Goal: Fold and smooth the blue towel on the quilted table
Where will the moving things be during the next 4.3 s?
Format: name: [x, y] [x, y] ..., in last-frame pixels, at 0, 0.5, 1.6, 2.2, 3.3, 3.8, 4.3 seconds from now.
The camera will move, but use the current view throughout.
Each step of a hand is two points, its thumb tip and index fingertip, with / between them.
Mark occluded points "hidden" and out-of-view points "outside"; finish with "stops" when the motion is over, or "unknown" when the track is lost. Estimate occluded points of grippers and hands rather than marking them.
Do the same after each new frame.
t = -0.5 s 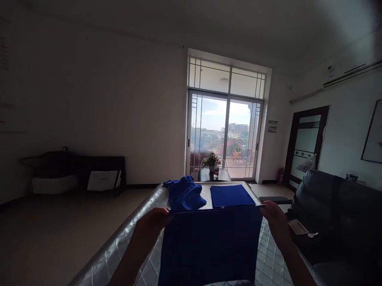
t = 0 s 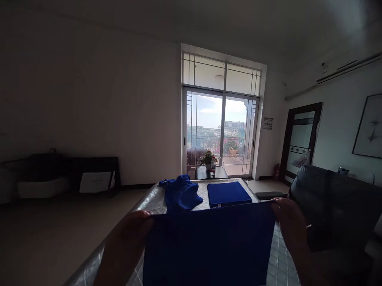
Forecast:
blue towel: [210, 248] [213, 262] [212, 262] [211, 255] [211, 255] [211, 255] [211, 248]
right hand: [271, 205]/[275, 200] [238, 219]/[238, 219] [232, 224]/[231, 218] [231, 230]/[232, 221] [232, 230]/[233, 221] [234, 228]/[233, 221] [237, 219]/[236, 220]

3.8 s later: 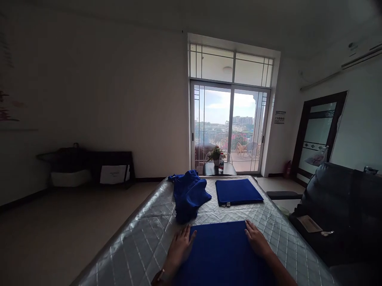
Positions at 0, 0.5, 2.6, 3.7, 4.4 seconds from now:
blue towel: [221, 257] [223, 252] [223, 268] [228, 261] [221, 262]
left hand: [195, 234]/[193, 226] [188, 231]/[192, 228] [192, 225]/[194, 224] [212, 225]/[215, 221] [205, 227]/[198, 219]
right hand: [247, 231]/[245, 222] [251, 221]/[248, 221] [248, 219]/[245, 217] [247, 224]/[242, 214] [242, 227]/[241, 218]

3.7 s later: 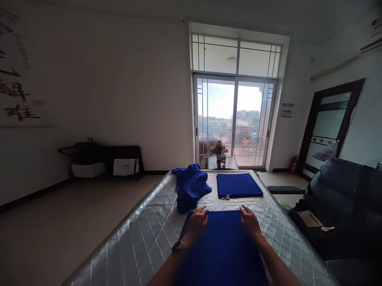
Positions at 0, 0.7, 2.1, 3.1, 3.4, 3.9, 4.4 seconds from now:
left hand: [207, 214]/[211, 211] [201, 216]/[196, 209] unknown
right hand: [242, 215]/[239, 206] [238, 218]/[238, 209] [237, 224]/[239, 214] [236, 217]/[239, 209] stops

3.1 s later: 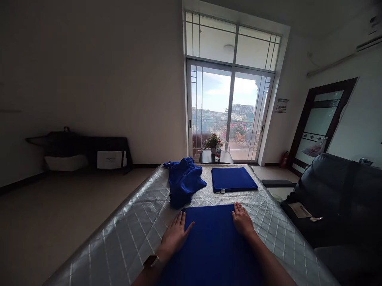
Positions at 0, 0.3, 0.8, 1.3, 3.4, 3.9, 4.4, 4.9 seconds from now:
left hand: [191, 223]/[185, 214] [220, 213]/[214, 206] [217, 214]/[212, 205] [196, 216]/[189, 207] [189, 230]/[183, 219] [239, 248]/[237, 230] [196, 260]/[195, 240] unknown
right hand: [233, 213]/[235, 204] [233, 214]/[235, 204] [233, 213]/[235, 204] [233, 213]/[235, 204] [235, 242]/[238, 227] [239, 247]/[238, 231] [239, 246]/[238, 230] [240, 266]/[241, 245]

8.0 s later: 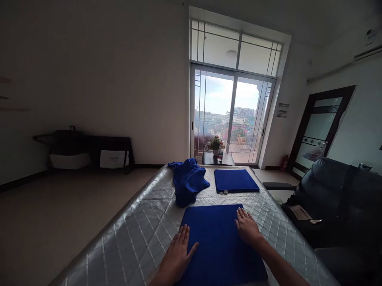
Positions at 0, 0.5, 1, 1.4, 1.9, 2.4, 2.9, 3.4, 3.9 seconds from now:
blue towel: [217, 241] [217, 241] [217, 241] [217, 241] [217, 241] [217, 241] [217, 241] [215, 228] [216, 227]
left hand: [195, 245]/[190, 229] [197, 242]/[189, 227] [215, 228]/[206, 216] [233, 216]/[226, 208] [204, 214]/[195, 207] [198, 214]/[191, 207] [190, 210]/[190, 206] stops
right hand: [236, 221]/[237, 211] [235, 213]/[237, 205] [236, 213]/[238, 205] [236, 214]/[238, 205] [236, 214]/[237, 205] [235, 214]/[237, 206] [240, 206]/[238, 204] stops

